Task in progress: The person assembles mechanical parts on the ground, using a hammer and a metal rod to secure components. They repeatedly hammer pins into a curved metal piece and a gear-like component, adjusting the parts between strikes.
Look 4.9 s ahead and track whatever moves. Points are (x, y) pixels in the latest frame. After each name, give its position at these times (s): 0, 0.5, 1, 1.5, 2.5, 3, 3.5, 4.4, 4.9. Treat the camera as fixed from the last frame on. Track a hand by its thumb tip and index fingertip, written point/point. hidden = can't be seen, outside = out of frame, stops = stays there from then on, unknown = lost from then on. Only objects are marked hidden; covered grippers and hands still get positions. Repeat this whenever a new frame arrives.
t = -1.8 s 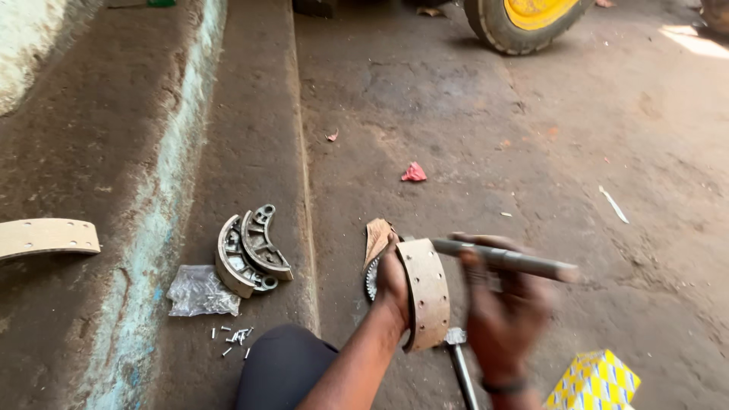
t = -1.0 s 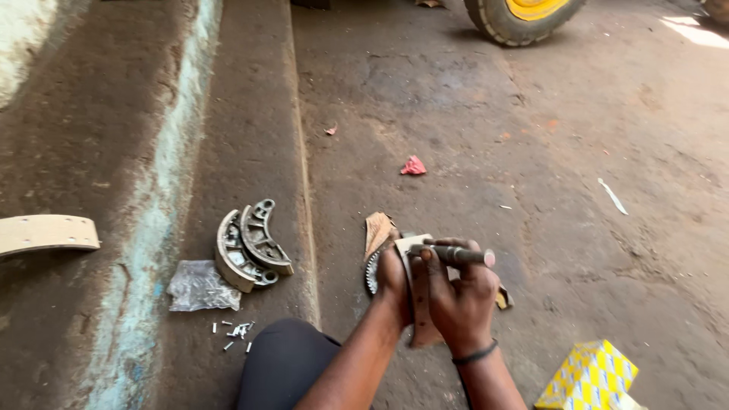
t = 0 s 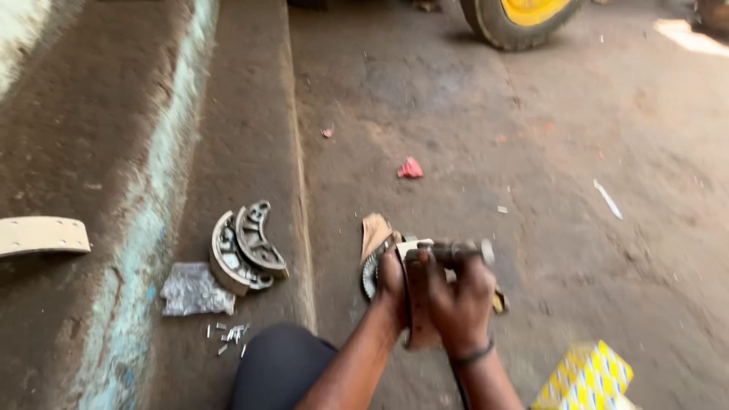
curved brake shoe with tan lining: (419, 292) (423, 287) (416, 295) (415, 297) (407, 285) (406, 267) (410, 267) (399, 268) (397, 259)
steel rod punch: (453, 251) (517, 285) (423, 271) (431, 271) (429, 377) hidden hidden (433, 361) (491, 233)
left hand: (394, 237)/(429, 248) (394, 226)/(421, 235) (416, 235)/(433, 246) (406, 240)/(422, 258) (382, 228)/(412, 240) (381, 224)/(397, 243) (380, 224)/(414, 239) (369, 215)/(394, 225) (368, 217)/(384, 221)
right hand: (426, 249)/(438, 247) (471, 261)/(498, 252) (416, 270)/(426, 251) (413, 275)/(424, 257) (426, 316)/(432, 322) (404, 273)/(418, 246) (401, 283)/(414, 255) (433, 367)/(452, 354) (498, 248)/(499, 232)

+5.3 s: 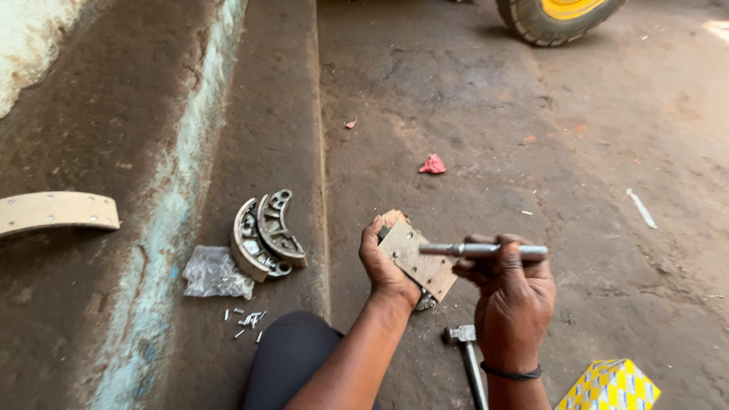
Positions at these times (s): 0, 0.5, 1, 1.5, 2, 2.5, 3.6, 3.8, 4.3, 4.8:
curved brake shoe with tan lining: (417, 261) (422, 262) (434, 276) (440, 294) (444, 296) (442, 294) (438, 285) (436, 297) (440, 288) (440, 287)
steel rod punch: (483, 251) (538, 260) (485, 255) (476, 264) (487, 260) (474, 256) (519, 269) (461, 263) (478, 263) (490, 270)
left hand: (370, 211)/(393, 216) (378, 221)/(396, 217) (382, 216)/(425, 223) (404, 226)/(463, 242) (442, 246)/(462, 252) (433, 248)/(448, 248) (432, 235)/(451, 236) (441, 243)/(455, 248) (443, 241)/(459, 248) (444, 236)/(461, 244)
right hand: (510, 246)/(497, 239) (556, 266)/(549, 255) (498, 251)/(504, 244) (479, 264)/(491, 255) (491, 260)/(503, 252) (477, 257)/(487, 248) (510, 272)/(530, 260) (450, 256)/(466, 242) (475, 264)/(489, 255) (479, 264)/(492, 254)

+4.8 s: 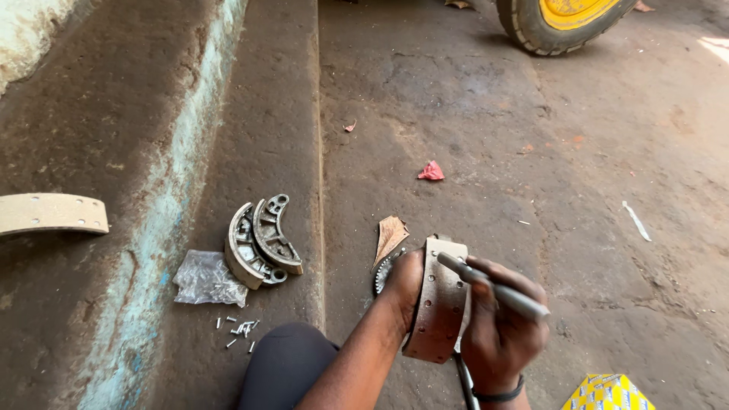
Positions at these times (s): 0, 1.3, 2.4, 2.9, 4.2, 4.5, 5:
curved brake shoe with tan lining: (437, 298) (439, 287) (442, 280) (433, 273) (435, 294) (436, 286) (429, 290)
steel rod punch: (492, 287) (519, 289) (455, 317) (448, 312) (445, 317) (438, 323) (435, 327)
left hand: (443, 246)/(459, 255) (421, 232)/(446, 243) (434, 248)/(414, 251) (413, 244)/(408, 237) (429, 308)/(435, 270) (429, 300)/(418, 288) (431, 253)/(422, 258)
right hand: (480, 279)/(494, 269) (511, 274)/(516, 271) (462, 288)/(455, 288) (449, 281)/(445, 281) (442, 292)/(435, 297) (439, 292)/(433, 295) (440, 294)/(432, 291)

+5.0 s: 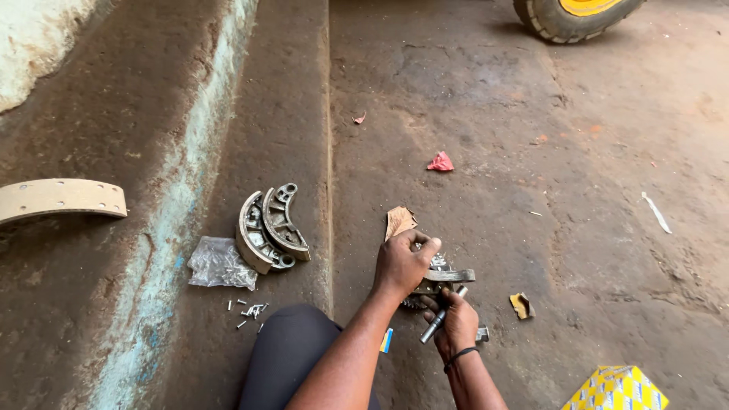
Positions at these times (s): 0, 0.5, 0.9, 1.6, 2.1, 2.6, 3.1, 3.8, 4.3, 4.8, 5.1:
steel rod punch: (442, 315) (441, 314) (444, 312) (448, 312) (448, 311) (448, 311) (449, 311) (449, 312) (445, 312) (443, 313) (445, 334)
left hand: (437, 241)/(428, 247) (412, 220)/(409, 245) (411, 215)/(412, 240) (418, 209)/(417, 243) (424, 210)/(423, 244) (420, 208)/(421, 244) (416, 205)/(416, 242) (425, 218)/(418, 244) (432, 252)/(387, 243) (420, 279)/(407, 272) (419, 282)/(401, 271)
right hand: (448, 284)/(440, 281) (442, 284)/(438, 283) (445, 283)/(439, 283) (446, 282)/(443, 284) (442, 282)/(439, 283) (446, 284)/(440, 285) (448, 282)/(446, 285) (446, 284)/(440, 285) (446, 283)/(440, 283) (445, 280)/(439, 281) (439, 310)/(436, 321)

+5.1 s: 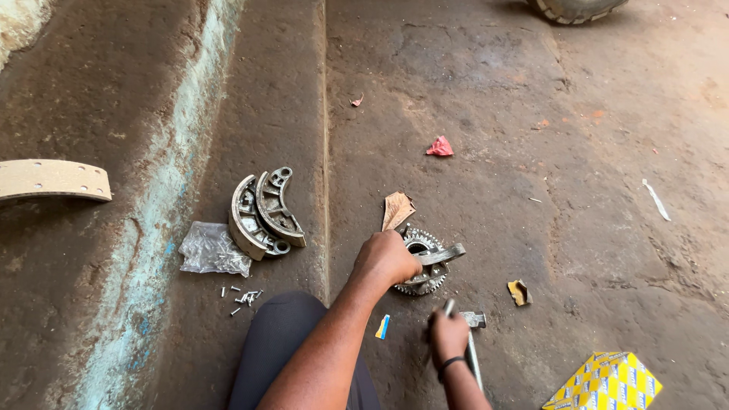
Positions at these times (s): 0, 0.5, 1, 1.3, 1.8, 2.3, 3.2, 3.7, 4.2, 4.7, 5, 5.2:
steel rod punch: (442, 321) (429, 349) stops
metal-handled hammer: (470, 337) (465, 331) (467, 337) (466, 343) (464, 351) (464, 351) (464, 351) (466, 329) (458, 343) stops
left hand: (417, 269)/(399, 258) (420, 267)/(409, 258) (415, 265)/(400, 261) (414, 263)/(400, 260) (411, 267)/(403, 254) (413, 264)/(391, 227) (405, 275)/(394, 240) (399, 274)/(392, 244) (398, 246)/(374, 233) (397, 242)/(390, 242) (402, 262)/(384, 227) (400, 264)/(395, 231)
right hand: (436, 297)/(433, 308) (452, 330)/(459, 333) (462, 351)/(481, 352) (460, 280)/(446, 281) (452, 262)/(439, 265) (446, 269)/(439, 270) (444, 265)/(433, 268) (470, 306)/(477, 311) (442, 273)/(452, 251) (440, 275)/(449, 256) (443, 273)/(448, 260) (446, 270)/(448, 262)

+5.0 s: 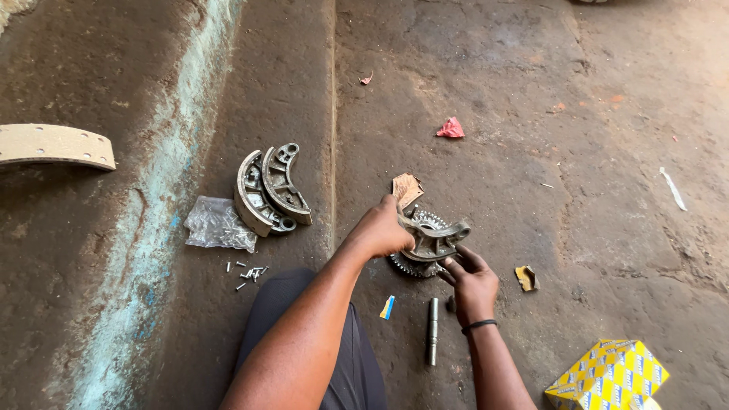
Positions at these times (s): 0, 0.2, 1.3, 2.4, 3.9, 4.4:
metal-handled hammer: (465, 328) (465, 328) (465, 328) (469, 282) (472, 346) hidden
left hand: (408, 244)/(390, 208) (406, 246)/(401, 213) (402, 240)/(402, 210) (403, 241)/(395, 206) (389, 243)/(385, 211) (402, 244)/(398, 211)
right hand: (448, 257)/(454, 244) (452, 254)/(454, 246) (471, 270)/(478, 263) (462, 296)/(465, 301) (466, 287)/(462, 288) (453, 254)/(447, 255)

